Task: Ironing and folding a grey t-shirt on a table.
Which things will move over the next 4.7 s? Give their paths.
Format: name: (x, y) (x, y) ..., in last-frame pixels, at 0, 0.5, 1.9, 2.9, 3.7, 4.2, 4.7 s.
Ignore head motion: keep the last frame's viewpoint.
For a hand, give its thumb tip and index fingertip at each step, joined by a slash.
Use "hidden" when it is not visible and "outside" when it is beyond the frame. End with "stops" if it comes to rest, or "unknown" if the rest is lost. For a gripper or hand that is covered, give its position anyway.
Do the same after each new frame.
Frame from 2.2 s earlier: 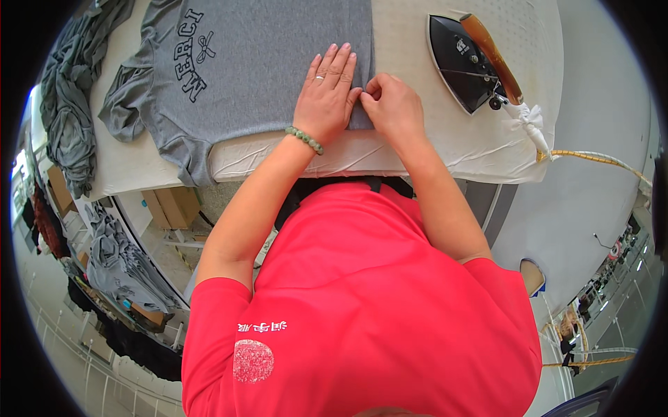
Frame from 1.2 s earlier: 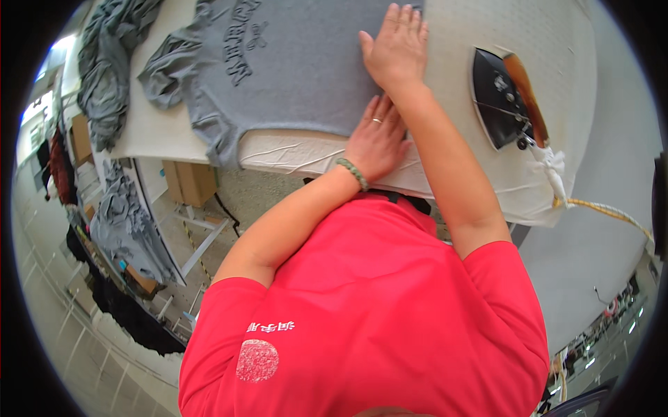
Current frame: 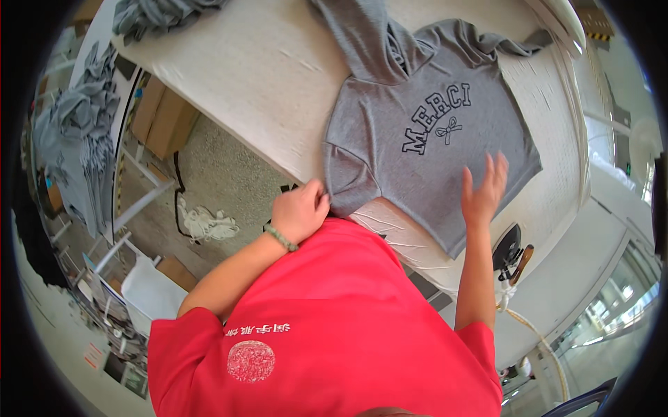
left hand: (324, 192)/(314, 187) (336, 131)/(325, 134) (319, 137)/(306, 134) (317, 129)/(306, 128) (325, 130)/(310, 129) (315, 123)/(307, 126) (316, 127)/(303, 127)
right hand: (464, 171)/(485, 156) (362, 70)/(358, 67) (374, 181)/(378, 179) (340, 153)/(341, 128) (349, 148)/(350, 132) (372, 177)/(377, 175) (335, 140)/(338, 105)

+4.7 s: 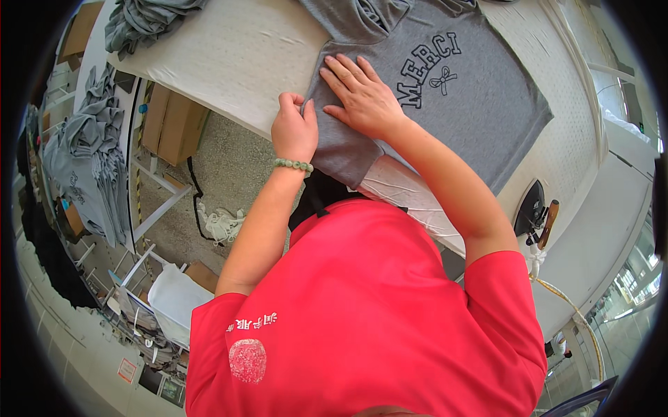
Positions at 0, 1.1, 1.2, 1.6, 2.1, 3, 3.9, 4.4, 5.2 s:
grey hooded MERCI shirt: (444, 85) (442, 79) (443, 79) (448, 73) (449, 73) (447, 74) (449, 74) (452, 78) (445, 79)
black steam iron with wooden handle: (534, 214) (534, 214) (534, 214) (534, 214) (534, 214) (534, 214) (534, 214) (534, 214) (523, 101)
left hand: (310, 100)/(297, 102) (392, 11)/(374, 8) (384, 13)/(368, 10) outside outside outside outside outside outside
right hand: (329, 108)/(326, 73) outside outside outside outside (425, 22)/outside outside (484, 120)/(498, 99) (529, 102)/(534, 102)

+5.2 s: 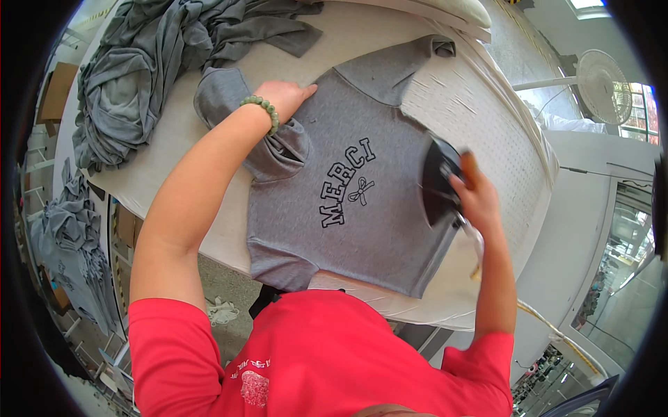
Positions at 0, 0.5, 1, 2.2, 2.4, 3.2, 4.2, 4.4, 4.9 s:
grey hooded MERCI shirt: (361, 192) (357, 191) (357, 191) (375, 188) (363, 177) (367, 188) (360, 193) (344, 191) (354, 199)
black steam iron with wooden handle: (447, 179) (328, 85) (297, 109) (230, 243) (230, 249) (264, 246) (262, 243) (255, 253) (265, 274)
left hand: (289, 99)/(313, 89) (285, 107)/(291, 94) (246, 174)/(238, 162) (267, 278)/(266, 279) (264, 280)/(261, 279) (264, 219)/(260, 222) (256, 228)/(246, 231) (254, 238)/(246, 239) (246, 272)/(244, 271)
right hand: (452, 180)/(460, 174) (348, 77)/(366, 81) (312, 97)/(330, 87) (277, 201)/(293, 189) (278, 214)/(281, 190) (289, 201)/(297, 193) (289, 204)/(294, 197) (285, 219)/(285, 209) (301, 231)/(303, 218)

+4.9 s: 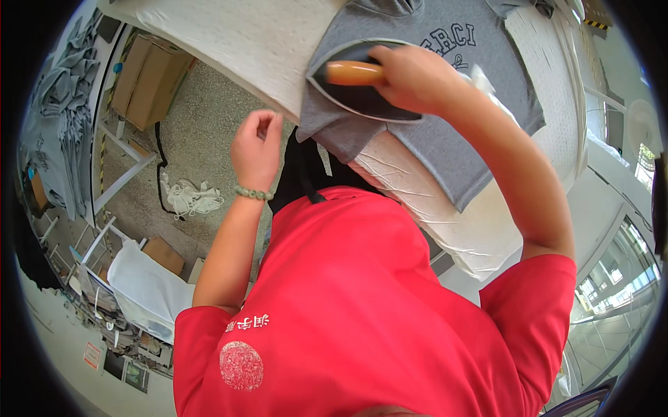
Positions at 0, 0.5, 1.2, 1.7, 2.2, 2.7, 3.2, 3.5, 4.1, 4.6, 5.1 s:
grey hooded MERCI shirt: (459, 65) (458, 69) (459, 68) (449, 63) (440, 98) (449, 61) (452, 74) (442, 81) (448, 79) stops
black steam iron with wooden handle: (365, 80) (431, 108) (423, 104) (364, 71) (351, 68) (358, 80) (408, 121) (443, 185) (473, 212) (487, 173) (541, 115)
left hand: (279, 118)/(275, 119) (330, 66)/(314, 62) (322, 67)/(306, 66) (300, 75)/(284, 67) (289, 137)/(294, 147) (299, 143)/(300, 145) (277, 122)/(265, 118) (285, 103)/(275, 80) (458, 167)/(479, 152) (515, 119)/(526, 110) (498, 19)/(510, 17)
right hand: (383, 78)/(386, 67) (449, 111)/(456, 91) (439, 107)/(449, 92) (392, 82)/(374, 50) (363, 65)/(358, 48) (369, 80)/(365, 62) (413, 123)/(426, 112) (445, 201)/(457, 186) (472, 221)/(487, 214) (485, 185)/(497, 178) (546, 118)/(547, 123)

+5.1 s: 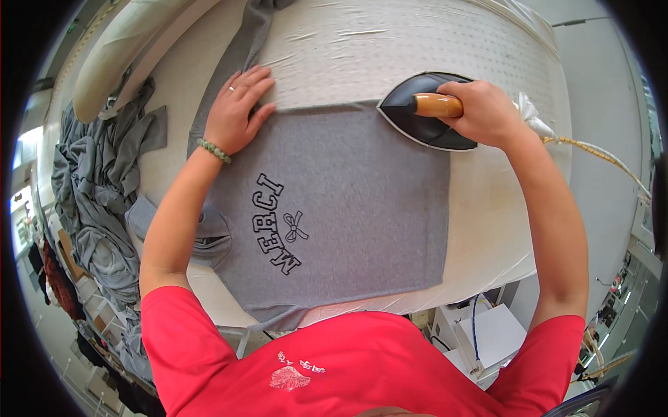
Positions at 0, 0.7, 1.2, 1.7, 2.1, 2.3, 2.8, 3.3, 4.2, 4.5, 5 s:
grey hooded MERCI shirt: (313, 214) (313, 214) (313, 214) (313, 214) (313, 214) (313, 214) (313, 214) (313, 214) (313, 214) (311, 211) (294, 216)
black steam iron with wooden handle: (430, 109) (337, 106) (464, 131) (482, 165) (483, 219) (477, 236) (493, 204) (442, 269) (457, 260) (494, 172) (513, 200)
left hand: (275, 102)/(276, 81) (250, 85)/(249, 83) (321, 131)/(324, 101) (451, 230)/(448, 192) (369, 230)/(364, 204) (289, 218)/(276, 193) (294, 204)/(292, 177) (276, 209)/(282, 180) (325, 207)/(325, 182) (424, 281)/(434, 266) (341, 289)/(332, 282)
right hand: (438, 107)/(448, 103) (356, 96)/(384, 92) (453, 102)/(467, 106) (437, 107)/(446, 98) (445, 183)/(450, 169) (454, 212)/(455, 199) (456, 138)/(467, 132) (452, 285)/(444, 271) (442, 251)/(443, 238) (456, 110)/(464, 110) (519, 169)/(522, 175)

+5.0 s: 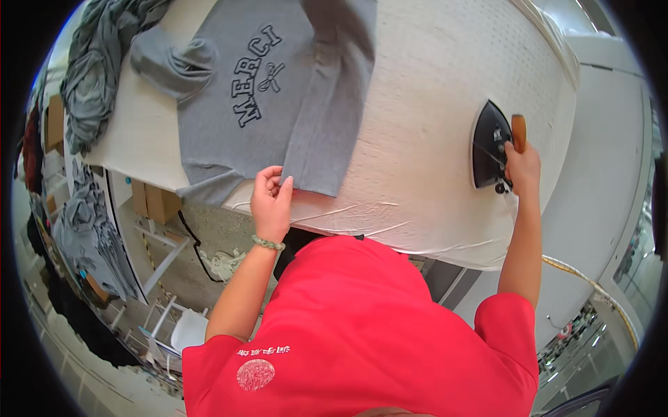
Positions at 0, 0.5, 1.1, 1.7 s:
grey hooded MERCI shirt: (277, 89) (279, 92) (264, 93) (282, 145)
black steam iron with wooden handle: (497, 146) (482, 133) (444, 108) (444, 108)
left hand: (288, 178)/(281, 168) (316, 147)/(302, 142) (237, 184)/(231, 184) (168, 262)/(168, 253)
right hand: (507, 141)/(509, 150) (505, 119)/(516, 109) (370, 2)/outside (493, 117)/(491, 110)

